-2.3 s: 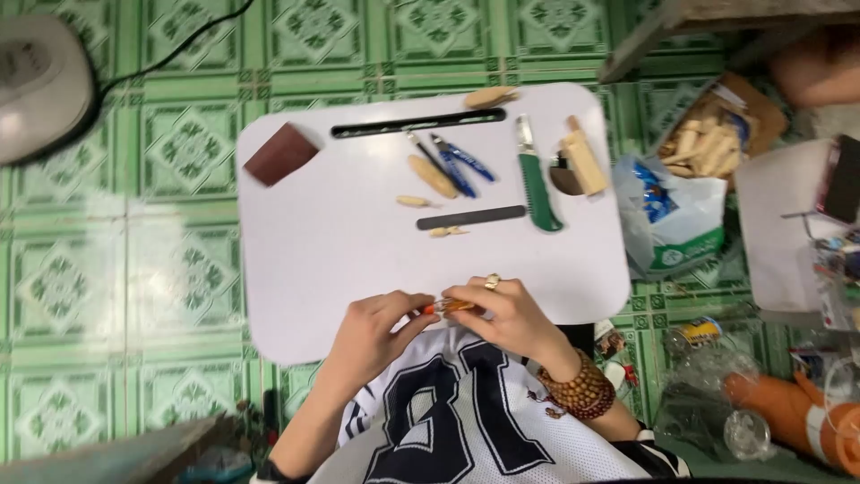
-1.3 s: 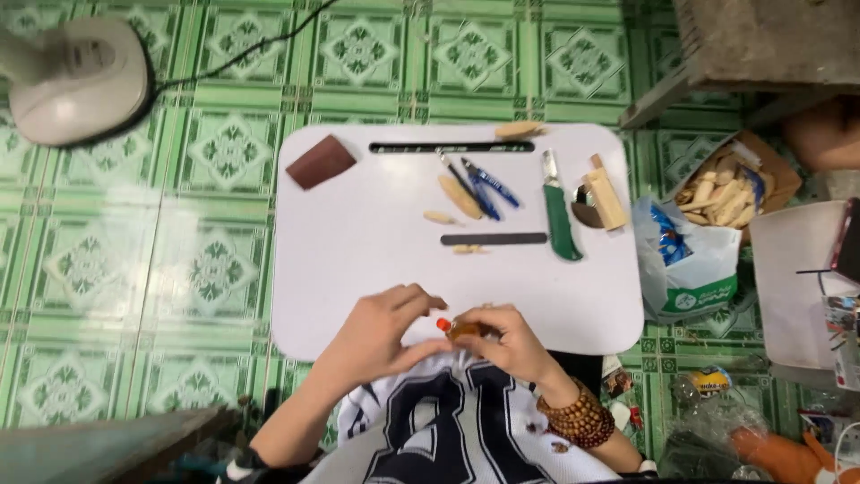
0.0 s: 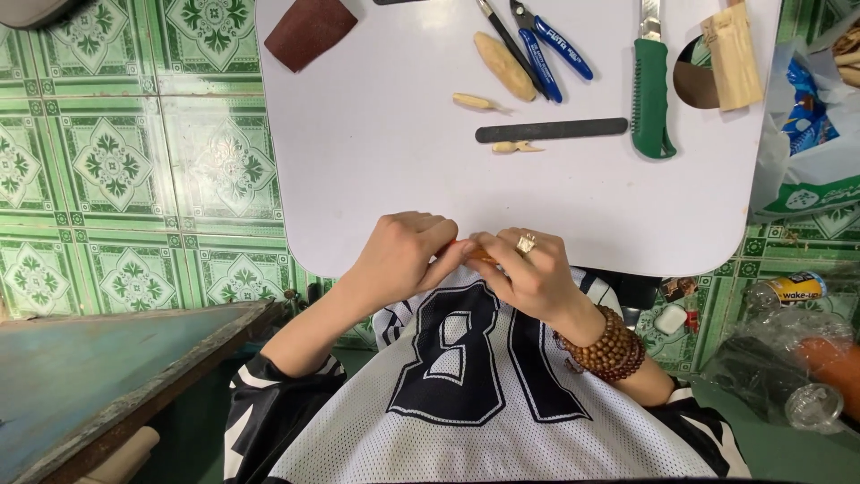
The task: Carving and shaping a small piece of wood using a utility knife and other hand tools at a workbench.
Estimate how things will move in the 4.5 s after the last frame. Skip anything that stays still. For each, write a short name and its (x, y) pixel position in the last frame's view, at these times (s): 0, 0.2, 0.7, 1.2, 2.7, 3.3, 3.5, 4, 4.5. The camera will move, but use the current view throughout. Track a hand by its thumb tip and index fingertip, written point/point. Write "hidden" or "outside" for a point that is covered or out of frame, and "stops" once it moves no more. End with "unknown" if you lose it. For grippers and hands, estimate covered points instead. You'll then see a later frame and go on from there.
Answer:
small glue bottle with orange cap: (473, 251) (474, 251) (344, 80) (352, 86) stops
small wood piece with thin tip: (512, 147) (512, 147) (508, 149) (515, 162) (495, 220) (503, 208) (493, 202) (436, 91) (437, 56)
left hand: (470, 243)/(441, 255) (475, 244)/(445, 253) (354, 64)/(322, 95) (352, 65)/(317, 72) (501, 229)/(506, 213) (508, 214)/(509, 197) (503, 212)/(503, 191) (438, 95)/(455, 82) (435, 58)/(437, 70)
right hand: (467, 255)/(474, 243) (473, 257)/(457, 243) (521, 166)/(519, 144) (524, 170)/(523, 169) (506, 226)/(507, 227) (511, 222)/(521, 221) (503, 213)/(512, 215) outside outside

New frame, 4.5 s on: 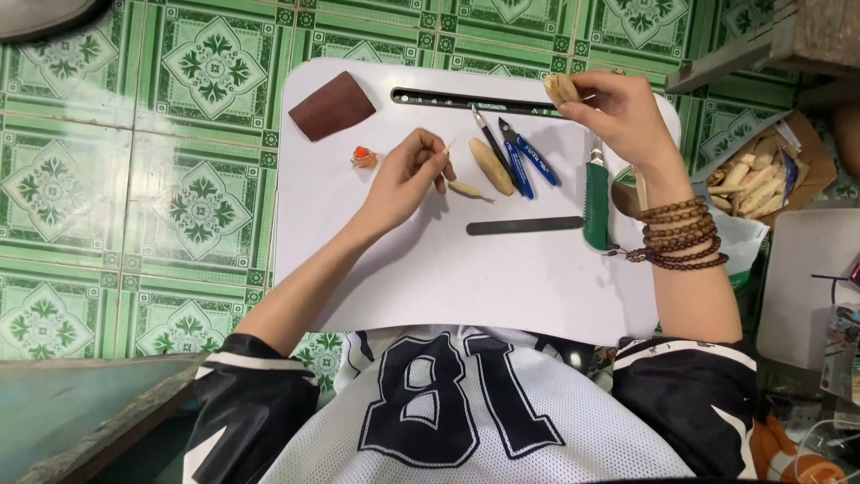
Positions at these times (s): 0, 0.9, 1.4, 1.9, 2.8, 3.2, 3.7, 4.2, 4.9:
small wood piece with thin tip: (445, 152) (469, 96) (529, 134) (541, 140) (442, 168) (437, 179) (431, 192) hidden hidden
large tapered wood piece: (564, 90) (535, 105) (643, 134) (635, 134) (641, 107) (632, 110) (654, 109) (646, 133) (623, 141)
small carved wood piece with notched end: (552, 89) hidden hidden hidden (452, 128) (458, 120) (464, 99) (548, 153) (552, 153)
left hand: (442, 153)/(442, 161) (471, 116)/(466, 94) (545, 146)/(546, 112) (541, 148)/(559, 110) (440, 172)/(437, 166) (457, 137)/(439, 137) (459, 115)/(454, 98) (529, 163)/(554, 138) (544, 163)/(556, 137)
right hand: (559, 108)/(557, 85) (526, 130)/(541, 85) (635, 149)/(659, 101) (622, 151)/(665, 110) (616, 121)/(653, 81) (629, 124)/(640, 80) (648, 127)/(666, 82) (620, 147)/(648, 104) (606, 159)/(631, 111)

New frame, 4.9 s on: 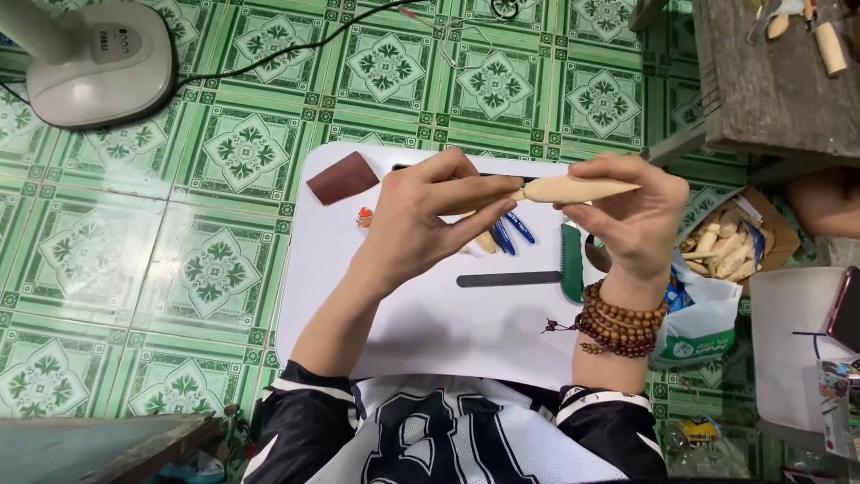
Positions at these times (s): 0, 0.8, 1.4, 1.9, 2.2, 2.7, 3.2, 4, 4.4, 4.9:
large tapered wood piece: (575, 190) (568, 196) (577, 202) (573, 204) (571, 202) (622, 170) (544, 219) (548, 230) stops
small carved wood piece with notched end: (516, 194) (503, 198) (515, 203) (511, 205) (511, 206) (516, 207) (520, 202) (498, 194) (501, 196) (487, 210)
green utility knife: (571, 255) (571, 255) (571, 255) (571, 255) (571, 255) (571, 255) (571, 255) (571, 255) (576, 238) (615, 212)
left hand: (512, 202)/(518, 181) (513, 202)/(516, 189) (523, 209)/(524, 197) (518, 205)/(521, 194) (520, 209)/(521, 197) (523, 210)/(519, 198) (516, 196)/(510, 189) (502, 192)/(501, 182) (495, 203)/(503, 182) (480, 220)/(483, 204)
right hand: (564, 204)/(579, 167) (553, 212)/(563, 175) (563, 213)/(573, 180) (559, 216)/(569, 185) (561, 213)/(572, 181) (608, 177)/(631, 148) (543, 224)/(552, 215) (612, 237)/(628, 227) (570, 243)/(593, 227) (622, 231)/(628, 210)

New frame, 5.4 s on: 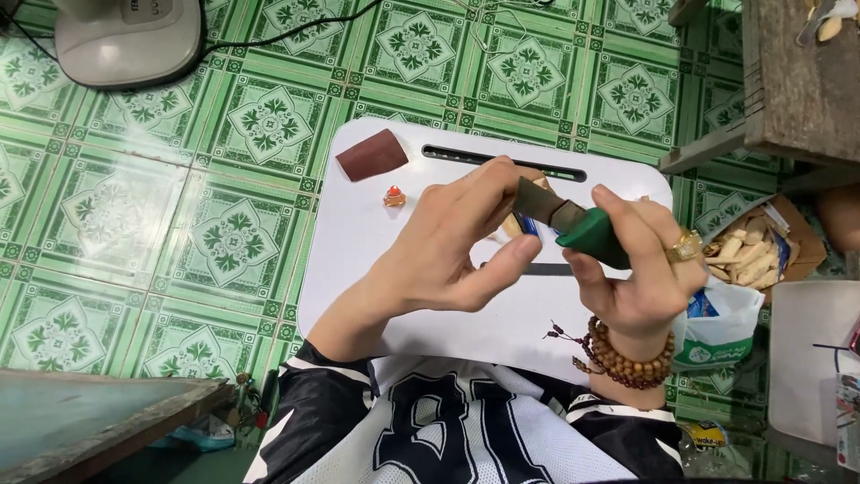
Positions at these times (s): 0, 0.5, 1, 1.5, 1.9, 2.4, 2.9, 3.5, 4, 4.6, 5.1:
small carved wood piece with notched end: (540, 186) (536, 189) (538, 192) (536, 187) (539, 198) (542, 177) (557, 179) (553, 191) (549, 200) (580, 217) (582, 223)
green utility knife: (580, 226) (572, 219) (566, 229) (557, 228) (553, 228) (604, 200) (567, 218) (691, 228) (610, 231) (604, 238) (603, 248)
left hand: (534, 240)/(543, 194) (541, 228)/(530, 193) (547, 237)/(529, 192) (550, 236)/(525, 197) (549, 241)/(524, 204) (526, 202)/(539, 172) (541, 211)/(560, 150) (517, 189)/(525, 173) (548, 236)/(558, 195) (550, 238)/(554, 217) (547, 255)/(581, 204)
right hand: (577, 254)/(605, 193) (572, 245)/(601, 187) (574, 251)/(598, 191) (585, 253)/(604, 192) (579, 253)/(595, 193) (618, 224)/(638, 170) (578, 238)/(609, 187) (580, 239)/(611, 184) (572, 258)/(597, 191) (574, 262)/(618, 199) (579, 272)/(602, 206)

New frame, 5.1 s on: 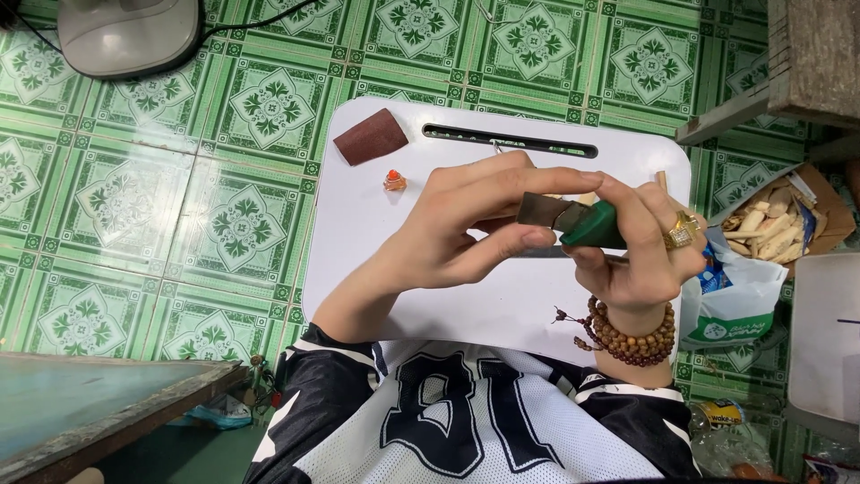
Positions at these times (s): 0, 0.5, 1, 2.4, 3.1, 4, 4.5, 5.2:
small carved wood piece with notched end: (586, 199) (551, 200) (546, 188) (553, 191) (562, 186) (541, 186) (535, 200) (528, 168)
green utility knife: (585, 222) (583, 224) (624, 219) (638, 213) (585, 216) (576, 223) (572, 225) (635, 187)
left hand: (548, 234)/(585, 178) (553, 240)/(585, 186) (544, 207)/(579, 154) (551, 210)/(566, 173) (548, 213)/(566, 167) (519, 211)/(533, 190) (538, 239)/(531, 203) (535, 203)/(533, 169)
right hand: (585, 251)/(610, 180) (584, 254)/(606, 181) (614, 247)/(641, 181) (622, 239)/(667, 180) (574, 242)/(618, 178) (572, 251)/(604, 185) (573, 253)/(599, 186) (619, 218)/(665, 152)

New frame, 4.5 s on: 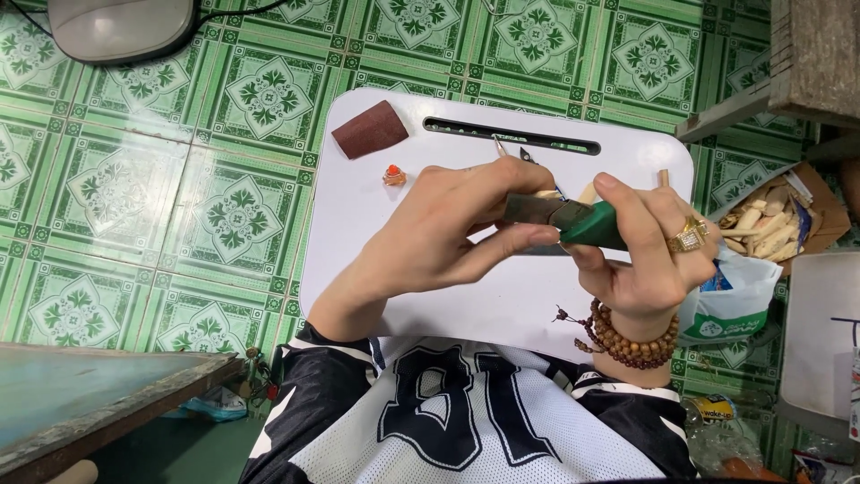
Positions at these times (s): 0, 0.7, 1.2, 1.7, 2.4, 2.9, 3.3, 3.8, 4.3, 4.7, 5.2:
small carved wood piece with notched end: (546, 194) (540, 160) (562, 161) (565, 166) (567, 165) (558, 177) (565, 160) (573, 167) (558, 167) (546, 167) (555, 164)
green utility knife: (580, 221) (645, 182) (578, 193) (585, 195) (591, 198) (629, 193) (590, 196) (589, 198) (593, 196) (635, 192) (586, 202)
left hand: (548, 234)/(541, 197) (546, 196)/(544, 162) (550, 199)/(580, 146) (553, 192)/(584, 149) (555, 202)/(579, 159) (555, 201)/(566, 159) (553, 205)/(576, 145) (553, 198)/(583, 147) (553, 193)/(567, 173) (535, 179)/(567, 132) (540, 190)/(549, 177)
right hand: (582, 249)/(609, 181) (629, 213)/(676, 147) (569, 219)/(603, 154) (573, 215)/(618, 157) (582, 221)/(619, 155) (614, 220)/(662, 156) (584, 222)/(615, 155) (583, 226)/(618, 155) (580, 227)/(625, 164) (617, 218)/(650, 159) (577, 228)/(610, 164)

